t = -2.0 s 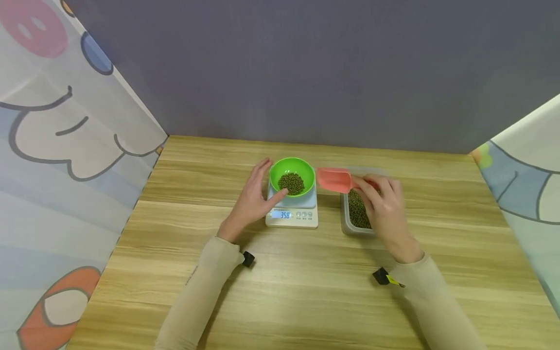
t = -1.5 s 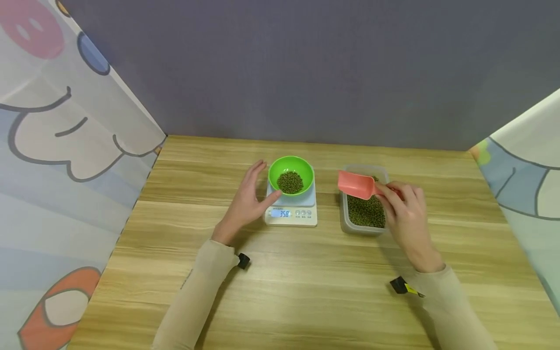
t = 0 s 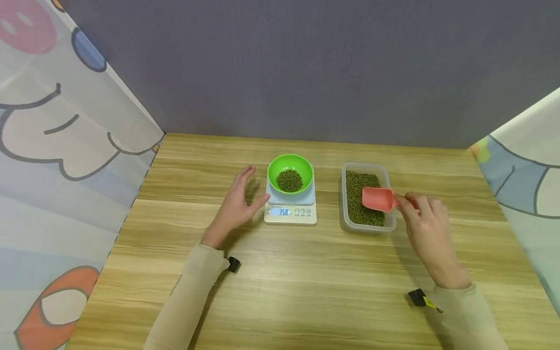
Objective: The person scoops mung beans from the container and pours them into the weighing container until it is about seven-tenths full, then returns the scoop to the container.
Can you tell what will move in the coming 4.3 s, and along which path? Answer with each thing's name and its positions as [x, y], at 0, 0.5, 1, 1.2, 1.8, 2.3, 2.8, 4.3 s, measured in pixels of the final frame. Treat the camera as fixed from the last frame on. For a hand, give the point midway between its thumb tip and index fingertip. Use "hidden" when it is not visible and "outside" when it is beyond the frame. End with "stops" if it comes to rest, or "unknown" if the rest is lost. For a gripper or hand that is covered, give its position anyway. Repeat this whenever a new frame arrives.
pink plastic scoop: [384, 200] [383, 203] [378, 205] [376, 204] [373, 202] [371, 203] [373, 203] [378, 202]
right hand: [403, 203] [407, 205] [392, 206] [390, 206] [387, 203] [385, 204] [387, 208] [397, 208]

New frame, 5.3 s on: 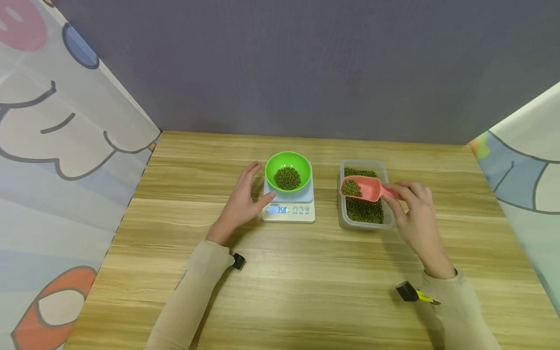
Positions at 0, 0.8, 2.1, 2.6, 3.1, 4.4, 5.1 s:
pink plastic scoop: [370, 190] [333, 168] [318, 167] [322, 170] [345, 173] [380, 193] [381, 204]
right hand: [388, 194] [348, 168] [332, 165] [337, 169] [362, 174] [400, 198] [396, 213]

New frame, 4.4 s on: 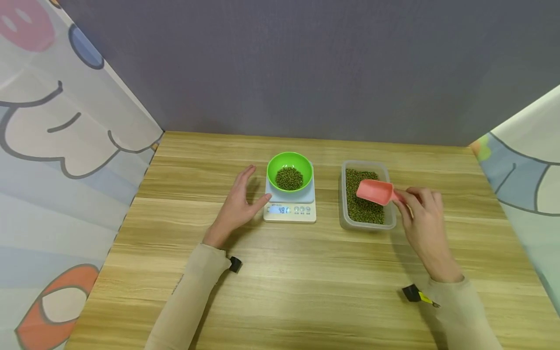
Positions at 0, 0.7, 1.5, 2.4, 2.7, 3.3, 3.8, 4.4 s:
pink plastic scoop: [382, 193] [382, 204] [374, 200] [369, 193] stops
right hand: [401, 199] [397, 213] [386, 207] [378, 199] [378, 198] [380, 203] [385, 204] [389, 203]

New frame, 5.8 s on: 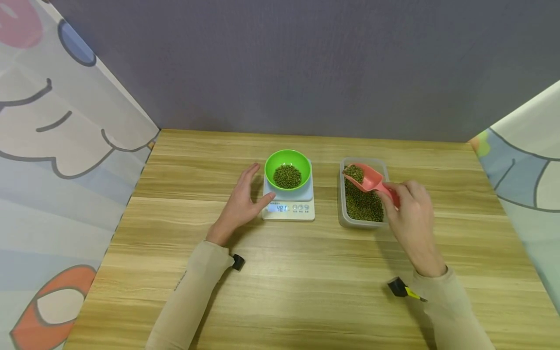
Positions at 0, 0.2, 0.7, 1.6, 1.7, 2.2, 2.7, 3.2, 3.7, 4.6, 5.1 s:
pink plastic scoop: [371, 180] [364, 177] [342, 175] [321, 167] [321, 166] [319, 165] [319, 166] [327, 168] [344, 173] [373, 181] [377, 189]
right hand: [387, 190] [379, 187] [356, 183] [334, 170] [334, 168] [330, 167] [330, 167] [341, 169] [361, 176] [390, 187] [393, 196]

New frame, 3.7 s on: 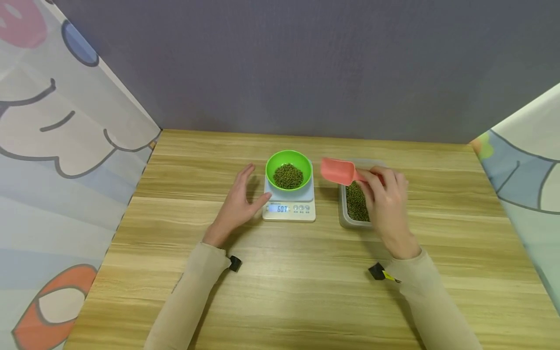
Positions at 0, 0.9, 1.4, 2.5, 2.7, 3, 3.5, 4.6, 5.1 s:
pink plastic scoop: [345, 173] [373, 182] [377, 190] [367, 188] [367, 187] [365, 187] [366, 188] [370, 185] [373, 184]
right hand: [362, 177] [391, 188] [394, 196] [379, 194] [379, 193] [377, 192] [378, 193] [382, 195] [386, 193]

